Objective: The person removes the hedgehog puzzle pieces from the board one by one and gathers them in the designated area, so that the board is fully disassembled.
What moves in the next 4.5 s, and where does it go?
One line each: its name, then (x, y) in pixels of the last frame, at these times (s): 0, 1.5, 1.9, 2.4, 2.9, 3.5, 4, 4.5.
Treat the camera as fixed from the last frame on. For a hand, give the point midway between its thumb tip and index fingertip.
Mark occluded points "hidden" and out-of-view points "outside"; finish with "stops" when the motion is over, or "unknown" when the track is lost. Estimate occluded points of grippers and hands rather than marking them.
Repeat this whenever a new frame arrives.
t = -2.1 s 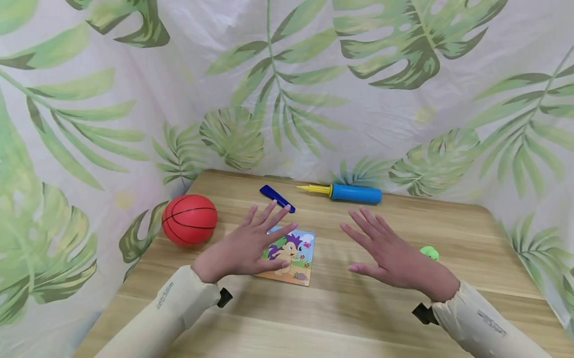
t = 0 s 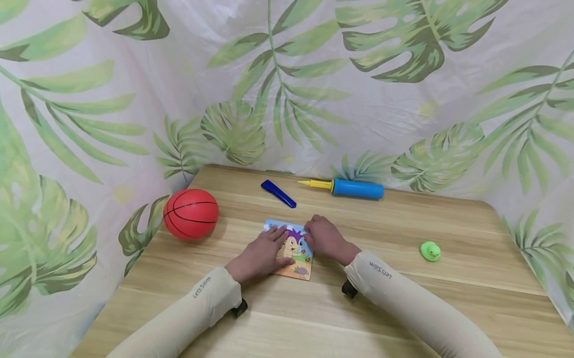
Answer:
puzzle piece with pink butterfly and sky: (305, 238) (305, 235) (306, 231) (354, 237) (365, 242) (384, 241) stops
left hand: (281, 244) (281, 241) (281, 242) (281, 241) (281, 241) (281, 241) (278, 235) (270, 235)
right hand: (294, 232) (292, 230) (295, 225) (342, 230) (354, 234) (369, 236) (340, 221) (288, 227)

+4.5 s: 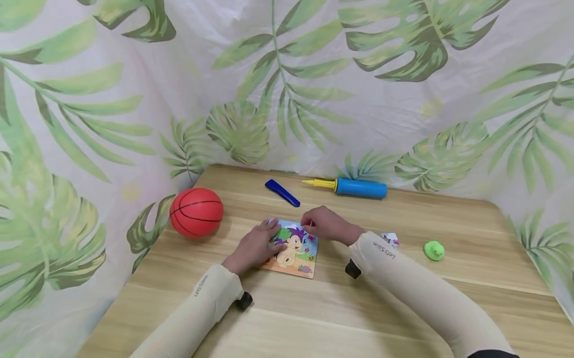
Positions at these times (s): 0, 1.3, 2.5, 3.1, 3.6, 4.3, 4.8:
puzzle piece with purple spikes and green bush: (295, 232) (292, 232) (334, 219) (356, 240) stops
left hand: (274, 233) (273, 234) (274, 234) (274, 234) (273, 234) (264, 239) (263, 239)
right hand: (292, 226) (286, 228) (323, 216) (346, 232) (323, 221) (277, 223) (272, 227)

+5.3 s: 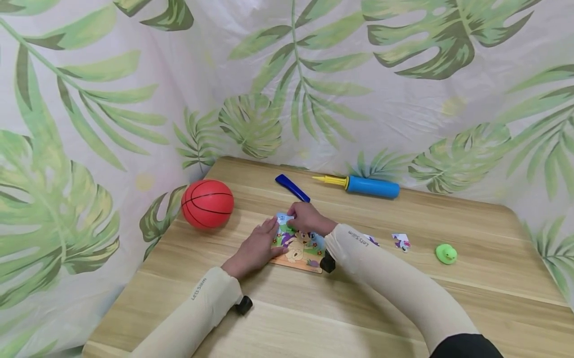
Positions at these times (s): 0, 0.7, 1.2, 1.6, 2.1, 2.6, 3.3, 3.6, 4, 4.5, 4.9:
puzzle piece with blue sky and green treetop: (284, 222) (285, 222) (284, 221) (292, 203) (341, 226) (348, 239) stops
left hand: (273, 234) (273, 241) (272, 241) (273, 242) (272, 241) (270, 241) (290, 234) (291, 240) stops
right hand: (278, 218) (277, 219) (277, 219) (286, 199) (333, 218) (336, 222) (313, 229) (307, 232) (302, 235) stops

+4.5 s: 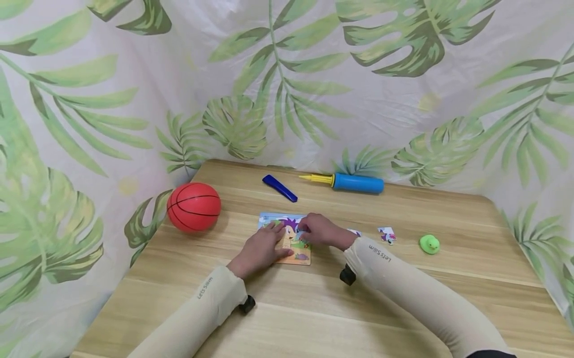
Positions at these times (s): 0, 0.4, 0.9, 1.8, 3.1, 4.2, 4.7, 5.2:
puzzle piece with hedgehog snout and flowers: (300, 239) (300, 238) (329, 231) (391, 257) stops
puzzle piece with beige hedgehog body: (286, 238) (286, 238) (286, 238) (286, 238) (286, 238) (282, 239) (282, 238) (326, 227)
left hand: (279, 238) (279, 239) (279, 239) (279, 238) (263, 239) stops
right hand: (289, 234) (290, 233) (323, 223) (381, 245) (280, 230) (269, 231) (269, 228) (314, 214)

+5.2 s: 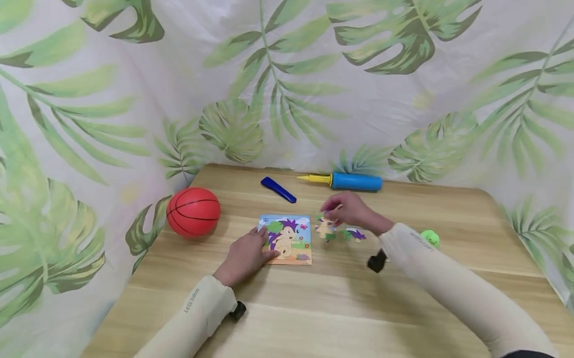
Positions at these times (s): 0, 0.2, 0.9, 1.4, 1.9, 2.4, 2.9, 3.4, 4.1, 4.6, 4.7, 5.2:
puzzle piece with beige hedgehog body: (325, 227) (354, 245) (361, 261) stops
puzzle piece with purple spikes and small flower: (272, 238) (272, 238) (272, 238) (272, 238) (272, 238) (268, 238) (273, 232) (322, 228) (331, 254) stops
left hand: (263, 242) (263, 242) (263, 242) (261, 234) (255, 243) (255, 243) (256, 244) (256, 243) (255, 243) (262, 229) (268, 230) (271, 234)
right hand: (313, 214) (339, 232) (346, 238) (305, 193) (264, 234) (263, 238) (267, 227) (310, 224) (323, 245) (316, 210) (308, 215) (288, 243)

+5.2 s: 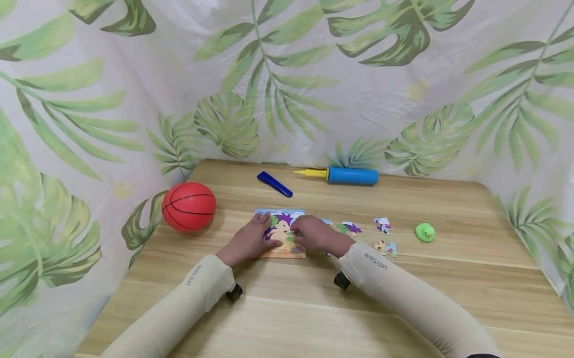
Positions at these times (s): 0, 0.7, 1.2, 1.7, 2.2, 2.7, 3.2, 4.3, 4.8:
puzzle piece with grey rock on orange ground: (296, 249) (294, 248) (294, 248) (294, 248) (299, 245) (386, 271) (388, 272) hidden (388, 268)
right hand: (283, 237) (278, 240) (278, 242) (278, 240) (290, 233) (372, 258) (373, 263) (273, 235) (268, 246)

